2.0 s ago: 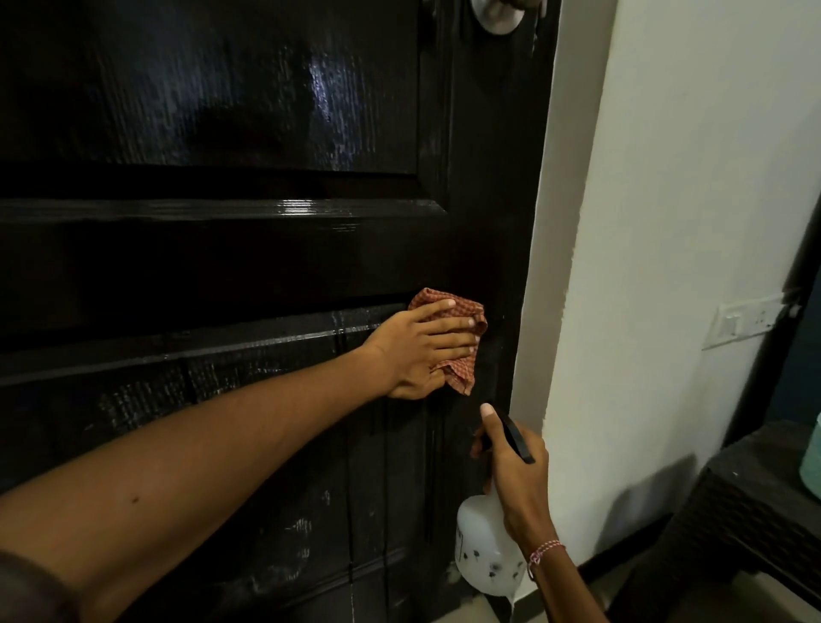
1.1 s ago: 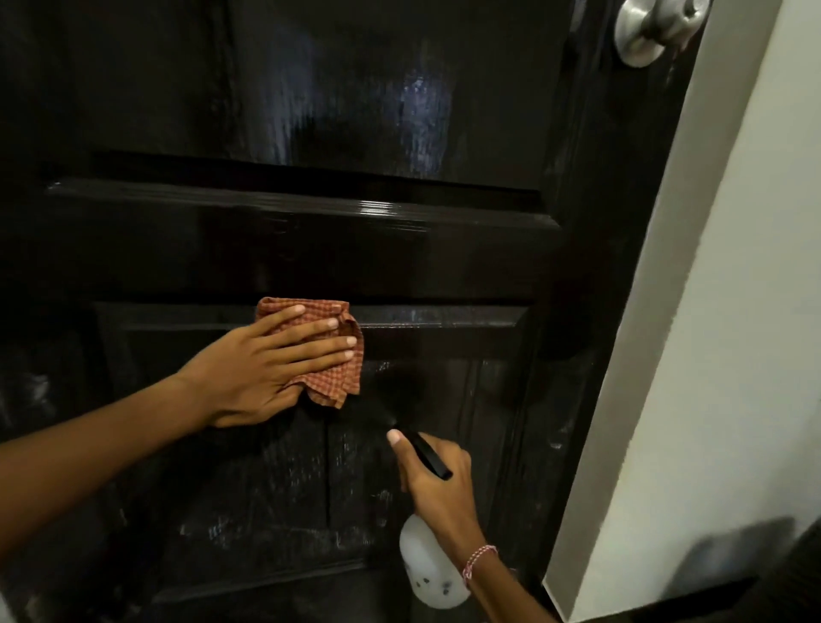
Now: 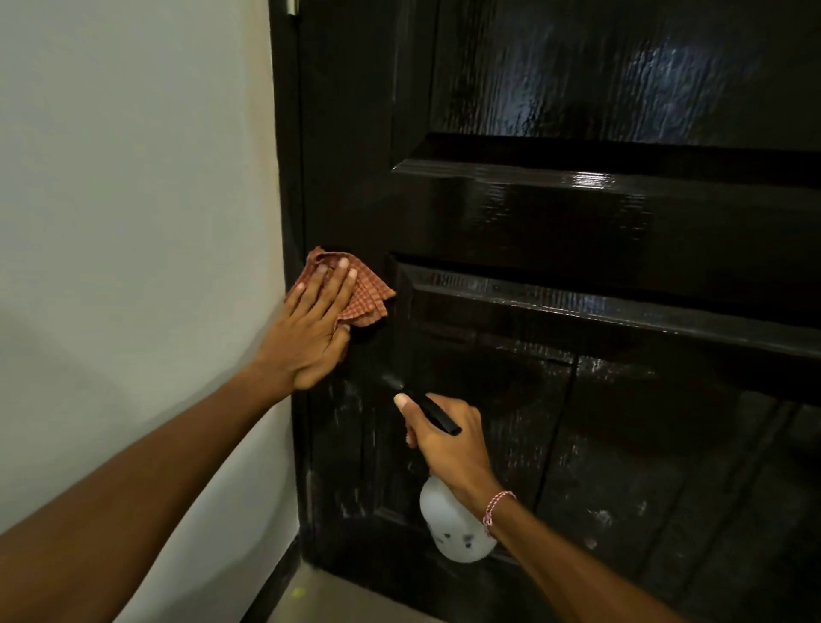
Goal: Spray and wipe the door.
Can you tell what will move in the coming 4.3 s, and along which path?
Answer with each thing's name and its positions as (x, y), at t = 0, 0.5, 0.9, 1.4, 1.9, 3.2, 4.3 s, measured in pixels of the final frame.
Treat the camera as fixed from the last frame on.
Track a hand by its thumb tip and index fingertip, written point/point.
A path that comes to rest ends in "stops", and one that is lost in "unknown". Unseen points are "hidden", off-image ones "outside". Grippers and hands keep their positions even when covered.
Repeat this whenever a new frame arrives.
red checkered rag: (346, 288) (329, 325) (334, 376) (360, 366) (531, 320) outside outside
white spray bottle with black nozzle: (448, 501) (452, 520) (465, 561) (538, 544) (620, 543) outside outside
left hand: (344, 324)/(345, 275) (337, 350)/(322, 305) (343, 400)/(327, 356) (391, 368)/(345, 354) (559, 359)/(541, 306) outside outside
right hand: (398, 397)/(410, 435) (381, 434)/(396, 458) (405, 472)/(419, 500) (507, 446)/(505, 475) (593, 429)/(585, 462) outside outside

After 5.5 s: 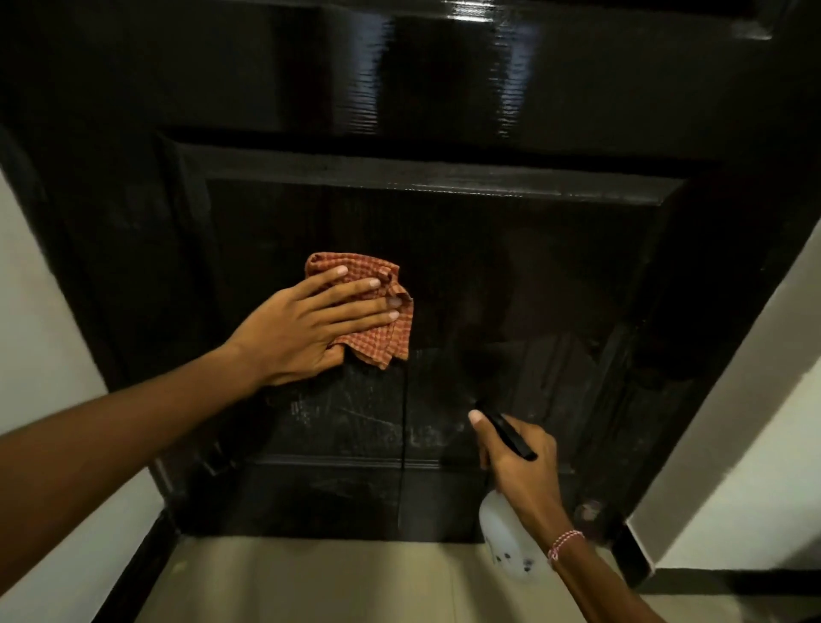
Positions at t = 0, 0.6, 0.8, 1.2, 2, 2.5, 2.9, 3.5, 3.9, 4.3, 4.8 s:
red checkered rag: (364, 306) (238, 311) (193, 321) (198, 365) (349, 357) (526, 335) (608, 346) (673, 372) (679, 393) (657, 403) (581, 435)
white spray bottle with black nozzle: (505, 514) (377, 503) (364, 511) (353, 511) (482, 525) (582, 551) (666, 579) (658, 587) (649, 606) outside outside
left hand: (351, 344)/(389, 303) (227, 356)/(261, 311) (182, 372)/(216, 324) (214, 392)/(188, 341) (373, 384)/(350, 342) (547, 393)/(566, 344) (592, 396)/(643, 347) (653, 411)/(709, 391) (646, 420)/(700, 415) (626, 432)/(676, 426) (552, 458)/(600, 452)
right hand: (472, 419)/(475, 446) (326, 427)/(337, 451) (305, 438)/(315, 454) (301, 433)/(313, 454) (457, 439)/(454, 459) (565, 454)/(559, 475) (657, 479)/(643, 492) (655, 486)/(651, 513) (659, 509)/(642, 541) (635, 539)/(621, 571) (602, 562)/(595, 589)

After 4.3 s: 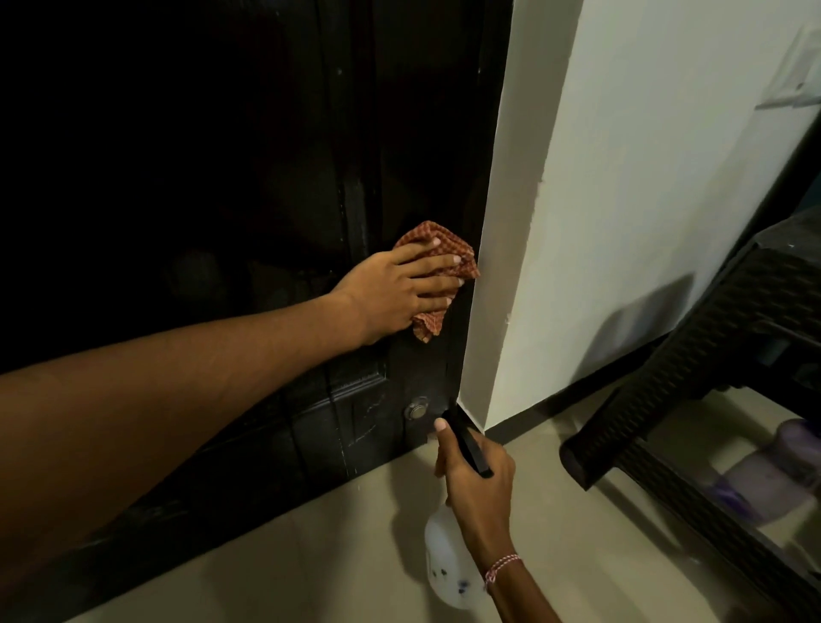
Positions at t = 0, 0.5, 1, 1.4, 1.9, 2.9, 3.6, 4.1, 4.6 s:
red checkered rag: (436, 272) (374, 337) (364, 386) (386, 420) (391, 450) (343, 294) (196, 250) (85, 321) outside
white spray bottle with black nozzle: (450, 532) (442, 570) (434, 585) (452, 575) (450, 581) (430, 604) (288, 566) (204, 608) outside
left hand: (415, 315)/(458, 290) (351, 375)/(397, 347) (346, 420)/(385, 388) (365, 454)/(401, 431) (368, 484)/(405, 459) (328, 332)/(375, 293) (177, 316)/(235, 265) (56, 384)/(126, 335) outside
right hand: (440, 424)/(438, 461) (425, 459)/(424, 487) (415, 475)/(414, 504) (439, 474)/(436, 502) (434, 483)/(429, 504) (421, 493)/(409, 515) (259, 458)/(264, 491) (154, 503)/(164, 528) outside

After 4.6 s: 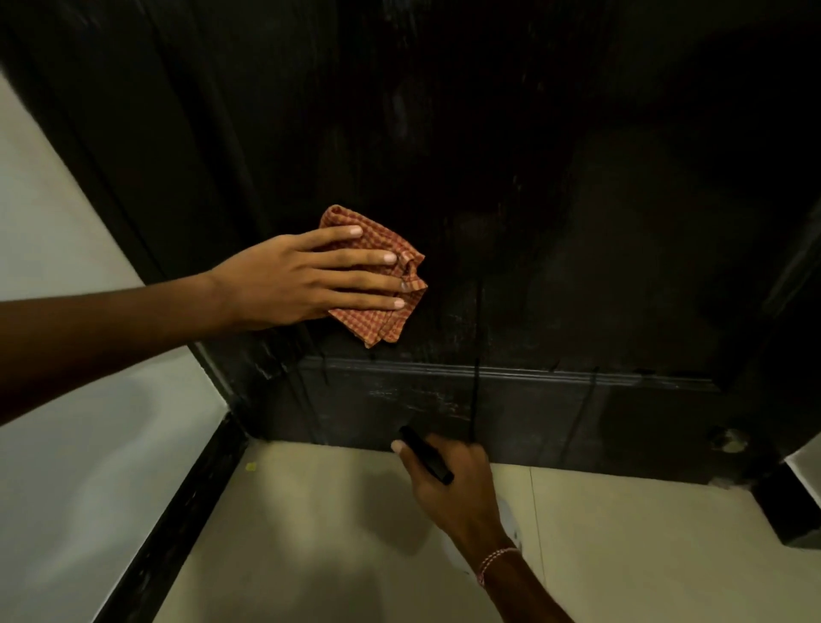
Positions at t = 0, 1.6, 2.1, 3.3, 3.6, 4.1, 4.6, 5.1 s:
red checkered rag: (372, 272) (255, 256) (238, 274) (275, 435) (265, 398) (282, 310) (274, 212) (331, 313)
white spray bottle with black nozzle: (459, 534) (391, 471) (354, 486) (412, 459) (427, 455) (463, 473) (464, 469) (503, 489)
left hand: (338, 308)/(396, 293) (224, 303)/(278, 270) (243, 320)/(248, 258) (248, 428)/(279, 429) (265, 364)/(256, 393) (299, 272)/(279, 291) (356, 239)/(290, 191) (380, 371)/(358, 298)
right hand: (398, 444)/(410, 464) (276, 428)/(297, 439) (289, 405)/(306, 425) (375, 396)/(382, 415) (404, 386)/(408, 411) (442, 399)/(439, 407) (444, 393)/(443, 413) (475, 407)/(477, 426)

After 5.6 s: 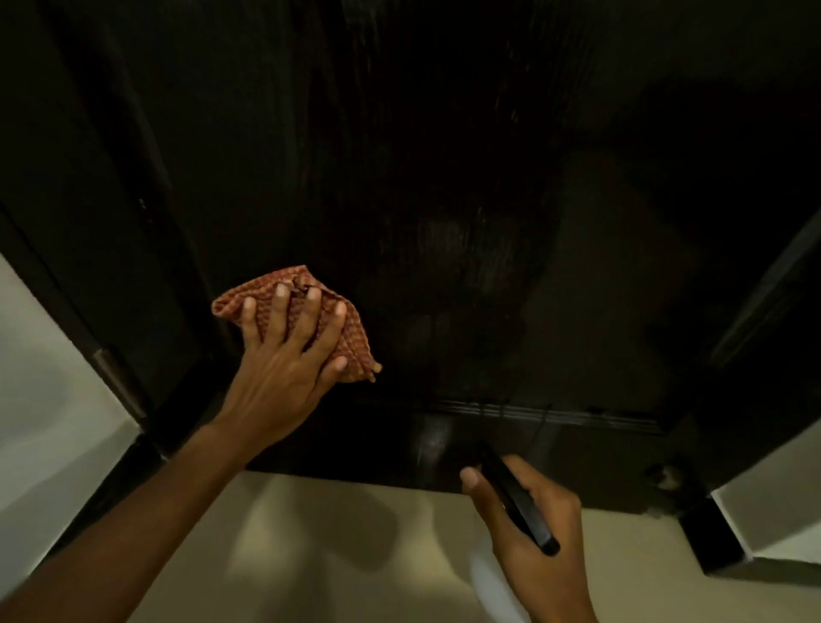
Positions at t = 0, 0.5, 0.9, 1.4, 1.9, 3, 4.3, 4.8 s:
red checkered rag: (303, 321) (464, 339) (619, 355) (700, 395) (704, 386) (749, 337) (442, 432) (317, 415)
white spray bottle with black nozzle: (494, 568) (613, 614) outside outside outside outside outside outside
left hand: (339, 358)/(335, 300) (460, 380)/(508, 345) (588, 392)/(676, 377) (657, 430)/(757, 419) (660, 416)/(753, 413) (694, 410)/(805, 364) (409, 465)/(472, 451) (286, 453)/(338, 433)
right hand: (464, 484)/(471, 501) (588, 492)/(580, 511) (726, 574)/(698, 591) (747, 619)/outside (786, 595)/(757, 614) (703, 572)/(678, 586) (565, 581)/(554, 597) (414, 540)/(410, 552)

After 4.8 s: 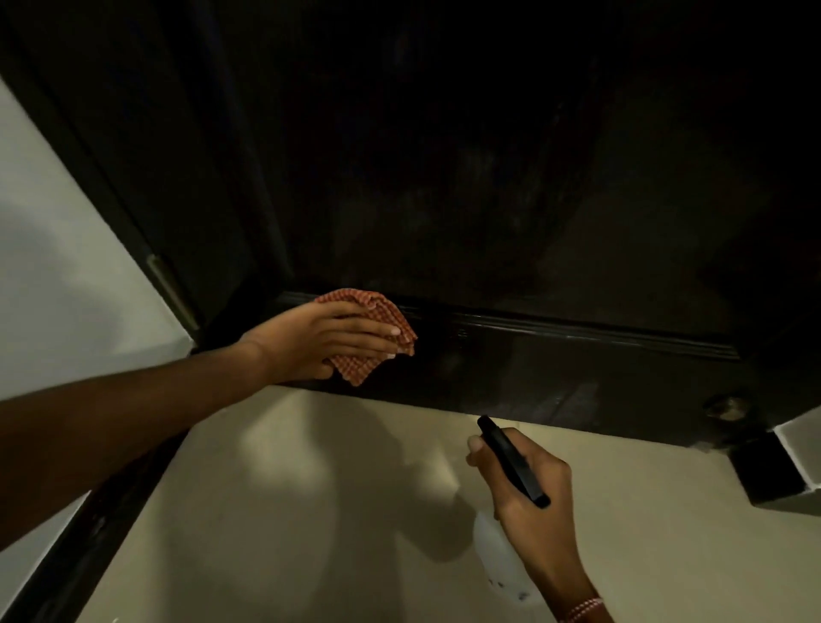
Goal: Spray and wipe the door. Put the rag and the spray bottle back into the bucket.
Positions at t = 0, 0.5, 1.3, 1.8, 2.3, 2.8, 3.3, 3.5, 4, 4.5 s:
red checkered rag: (364, 331) (273, 316) (432, 385) (559, 402) (598, 392) (568, 358) (522, 378) (495, 377) (500, 415) outside
white spray bottle with black nozzle: (499, 537) (465, 525) (619, 568) outside outside outside outside outside (771, 601) hidden
left hand: (333, 368)/(387, 348) (318, 330)/(271, 297) (413, 346)/(408, 361) (525, 373)/(516, 386) (561, 377)/(577, 381) (525, 334)/(544, 349) (517, 378)/(511, 345) (499, 378)/(486, 350) (480, 402)/(485, 383) outside
right hand: (475, 443)/(468, 455) (454, 441)/(445, 452) (612, 465)/(589, 481) (796, 564)/(750, 571) (820, 596)/(776, 605) (787, 593)/(729, 586) (716, 547)/(691, 567) (725, 503)/(685, 513) (793, 438)/(726, 424) unknown

